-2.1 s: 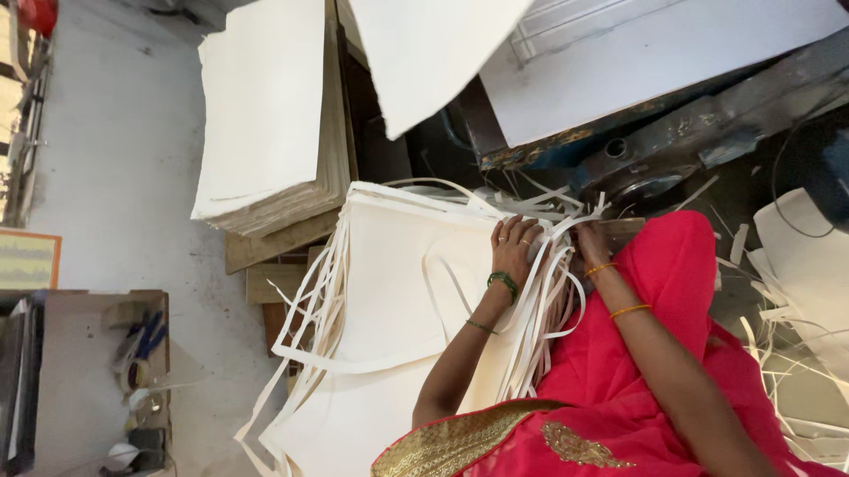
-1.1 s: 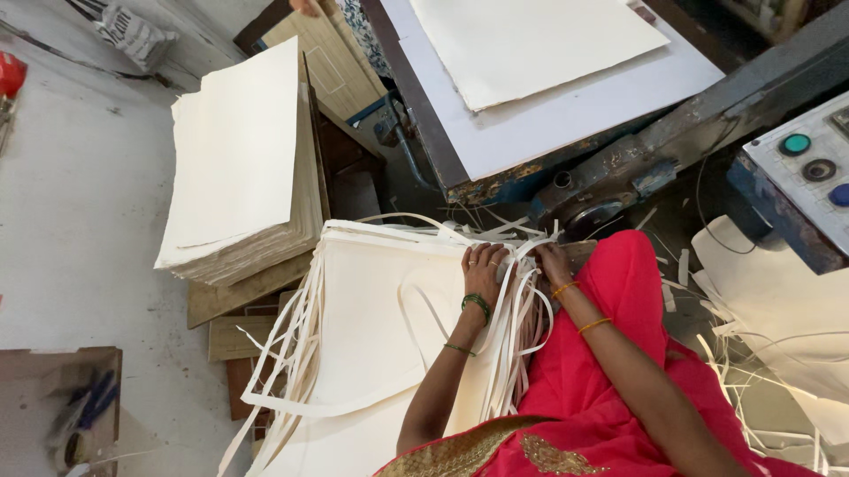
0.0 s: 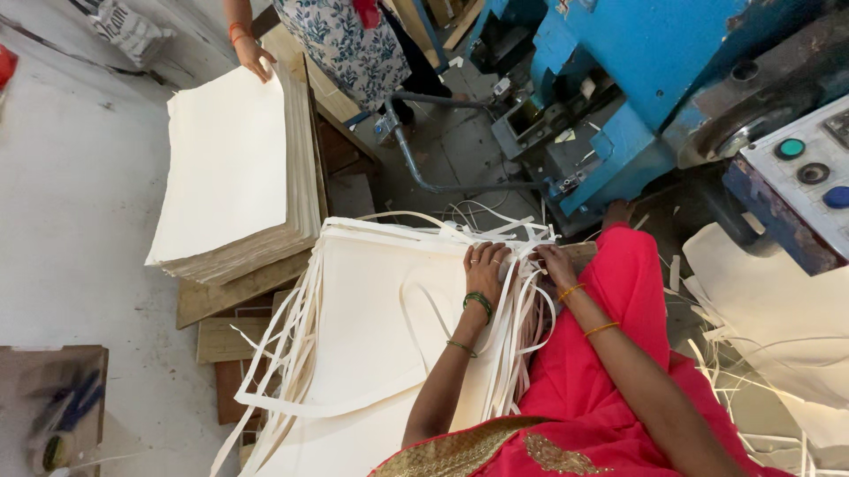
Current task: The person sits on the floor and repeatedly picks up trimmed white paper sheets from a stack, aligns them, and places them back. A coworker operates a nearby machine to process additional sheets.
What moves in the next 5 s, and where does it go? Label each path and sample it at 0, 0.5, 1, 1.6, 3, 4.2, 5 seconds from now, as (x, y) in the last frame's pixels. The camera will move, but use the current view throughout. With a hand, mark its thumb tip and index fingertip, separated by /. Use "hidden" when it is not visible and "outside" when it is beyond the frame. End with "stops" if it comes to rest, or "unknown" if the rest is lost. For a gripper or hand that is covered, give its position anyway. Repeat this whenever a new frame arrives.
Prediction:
white paper sheets: (542, 40) (542, 40) (542, 40) (449, 154) (405, 360) stops
white paper sheets: hidden hidden (239, 128) (239, 128) (239, 128) (239, 128) (485, 62)
left hand: (517, 264)/(510, 249) (503, 268)/(502, 235) (538, 93)/(503, 114) (321, 203)/(326, 215) (406, 274)/(389, 263) (609, 194)/(614, 169) (407, 106)/(395, 107)
right hand: (531, 235)/(523, 238) (546, 234)/(534, 243) (539, 237)/(529, 250) (555, 236)/(544, 244) (526, 249)/(529, 235) (522, 257)/(522, 250) (531, 233)/(526, 224)

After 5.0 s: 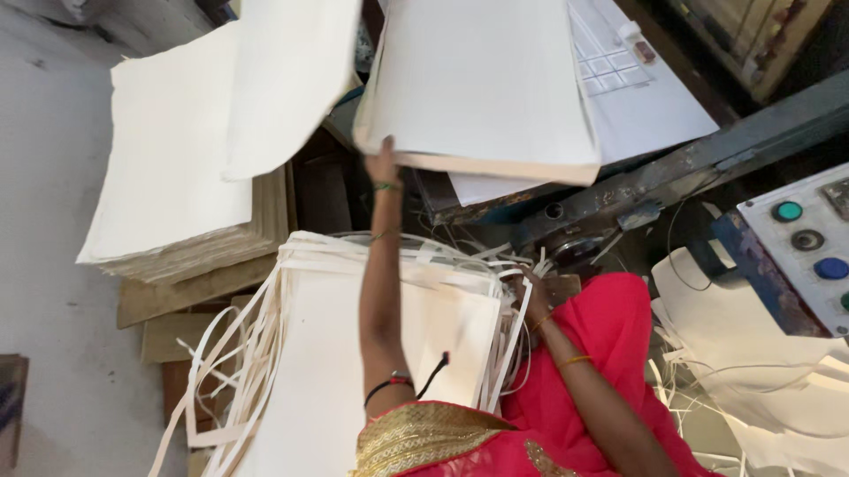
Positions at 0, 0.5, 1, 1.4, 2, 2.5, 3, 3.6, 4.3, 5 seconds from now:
white paper sheets: (478, 73) (354, 397) (372, 404) (371, 399) (356, 395) (356, 395) (356, 395) (356, 395) hidden hidden
white paper sheets: (292, 73) (292, 73) (292, 73) (292, 73) (292, 73) (292, 73) (292, 73) (377, 284) (373, 391) (356, 389)
left hand: (389, 113)/(375, 111) outside outside outside (510, 275)/(502, 259) (557, 283)/(556, 251) (498, 88)/(470, 105) (147, 376)/(148, 375) outside (515, 288)/(521, 268)
right hand: (510, 257)/(506, 246) (502, 274)/(506, 259) (507, 276)/(497, 261) (514, 284)/(505, 270) (504, 293)/(510, 269) (505, 280)/(500, 276) (504, 279)/(497, 275) (521, 262)/(507, 262) (472, 275)/(468, 258) (511, 272)/(516, 268)

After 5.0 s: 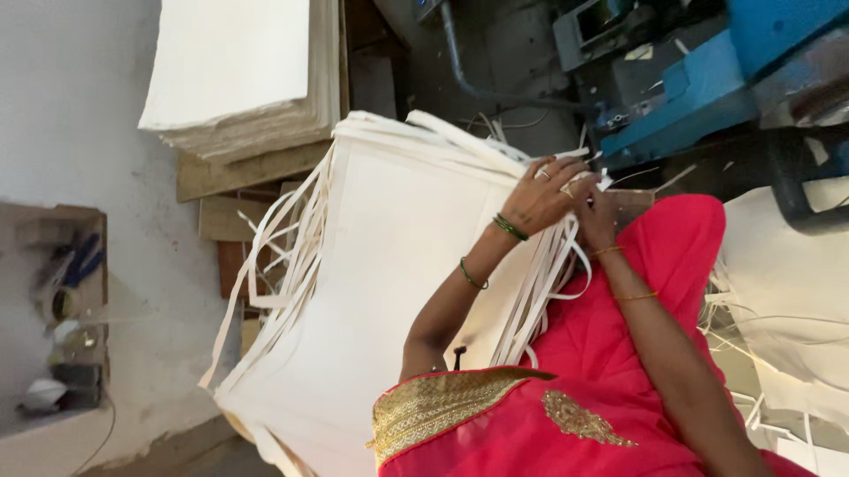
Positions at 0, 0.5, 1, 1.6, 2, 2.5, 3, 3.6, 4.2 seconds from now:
white paper sheets: outside outside outside outside (395, 256) (413, 294) (424, 229) stops
left hand: (575, 196)/(586, 173) (580, 189)/(581, 166) (821, 100)/(784, 32) outside (190, 336)/(189, 332) (241, 366)/(234, 375) (365, 207)/(340, 190) (595, 181)/(592, 157) (622, 192)/(632, 162)
right hand: (571, 182)/(576, 178) (585, 171)/(573, 168) (581, 182)/(570, 181) (587, 171)/(575, 171) (583, 181)/(567, 190) (548, 194)/(546, 175) (574, 170)/(576, 160) (579, 173)/(590, 166) (577, 179)/(563, 179)

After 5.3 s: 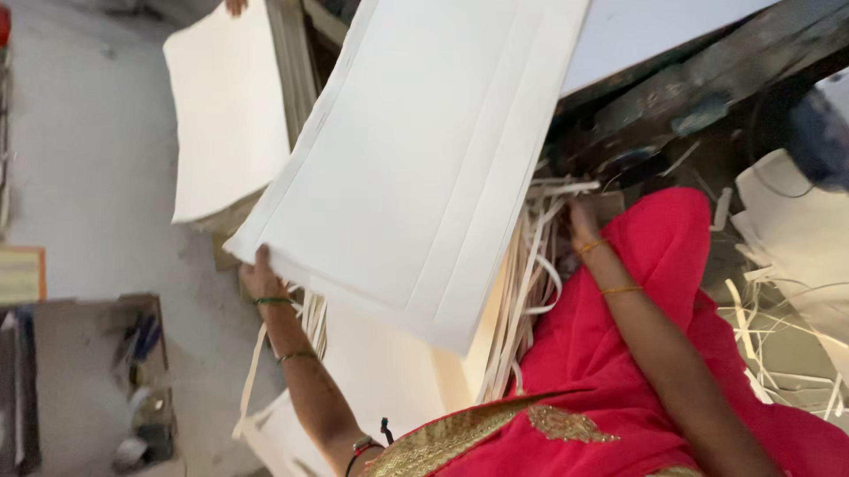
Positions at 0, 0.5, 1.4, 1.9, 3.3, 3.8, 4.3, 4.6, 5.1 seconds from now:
white paper sheets: (418, 146) (402, 344) (406, 264) stops
thin white paper offcut strip: (564, 189) (595, 179) (624, 183) (629, 184) (588, 190) (649, 164) (617, 159) (623, 154) hidden
left hand: (260, 238)/(261, 243) (282, 453)/(261, 464) (308, 355)/(263, 367) (543, 251)/(512, 211) (579, 183)/(573, 164) (609, 204)/(606, 197) (602, 216)/(592, 209) (594, 175)/(593, 169) (598, 172)/(591, 175)
right hand: (561, 181)/(557, 189) (591, 184)/(592, 167) (625, 156)/(620, 142) (627, 157)/(638, 142) (565, 170)/(567, 163) (632, 159)/(631, 141) (599, 175)/(593, 164) (587, 178)/(596, 150) (559, 193)/(558, 171)

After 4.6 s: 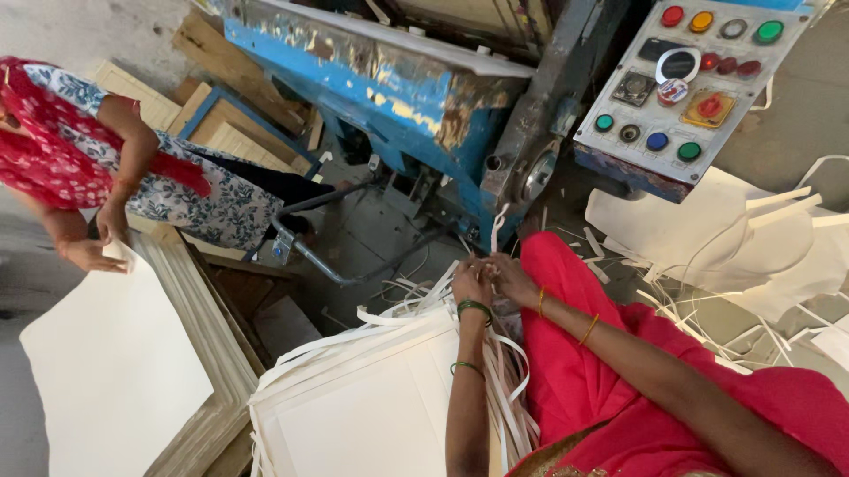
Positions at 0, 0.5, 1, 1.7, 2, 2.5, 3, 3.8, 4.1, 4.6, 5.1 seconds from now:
white paper sheets: hidden (365, 108) (365, 108) (365, 108) (365, 108) (365, 108) (365, 108) (365, 108) (365, 108) (365, 108) (366, 137)
left hand: (486, 266)/(482, 262) (487, 262)/(484, 267) (488, 269)/(485, 257) (486, 273)/(484, 274) (490, 270)/(489, 271) (485, 272)/(490, 265) (490, 274)/(485, 269) (486, 280)/(485, 269) (487, 267)/(488, 262) (499, 263)/(497, 252) (342, 161)/(345, 184)
right hand: (482, 270)/(475, 247) (469, 291)/(458, 275) (490, 259)/(480, 263) (489, 261)/(487, 265) (490, 260)/(484, 267) (497, 256)/(485, 269) (490, 260)/(486, 259) (490, 260)/(476, 264) (496, 258)/(488, 270) (487, 271)/(475, 276) (488, 273)/(485, 284)

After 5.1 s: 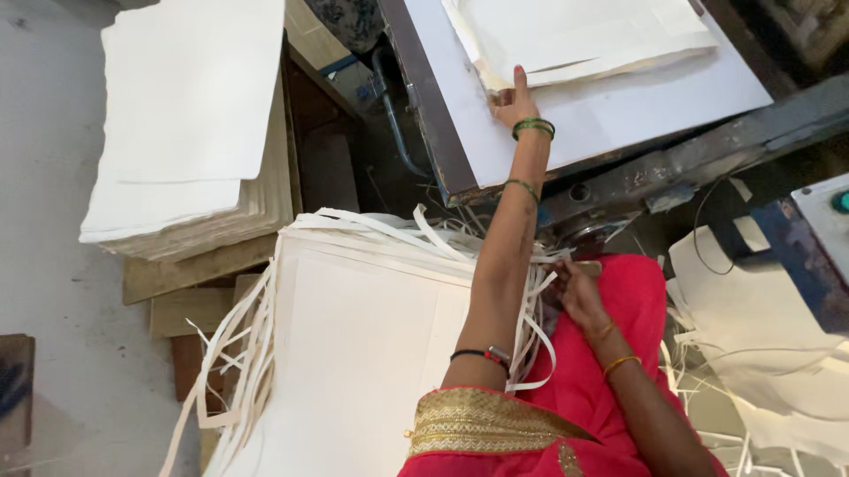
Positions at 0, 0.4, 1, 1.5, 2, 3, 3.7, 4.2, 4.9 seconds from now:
white paper sheets: (577, 29) outside (360, 388) (373, 376) (370, 361) (370, 361) (370, 361) hidden hidden
white paper sheets: (192, 86) (192, 86) (192, 86) (192, 86) (192, 86) (192, 86) (481, 80) (367, 381) (375, 382)
left hand: (512, 37)/(491, 65) (473, 57)/(452, 74) outside outside (400, 256)/(361, 234) (697, 294)/(710, 228) (356, 123)/(350, 125) outside outside
right hand: (563, 250)/(553, 258) (578, 242)/(562, 246) (585, 256)/(563, 252) (502, 264)/(502, 240) (526, 259)/(523, 244) (530, 257)/(528, 253) (525, 253)/(523, 249) (555, 258)/(538, 244) (532, 271)/(528, 263)

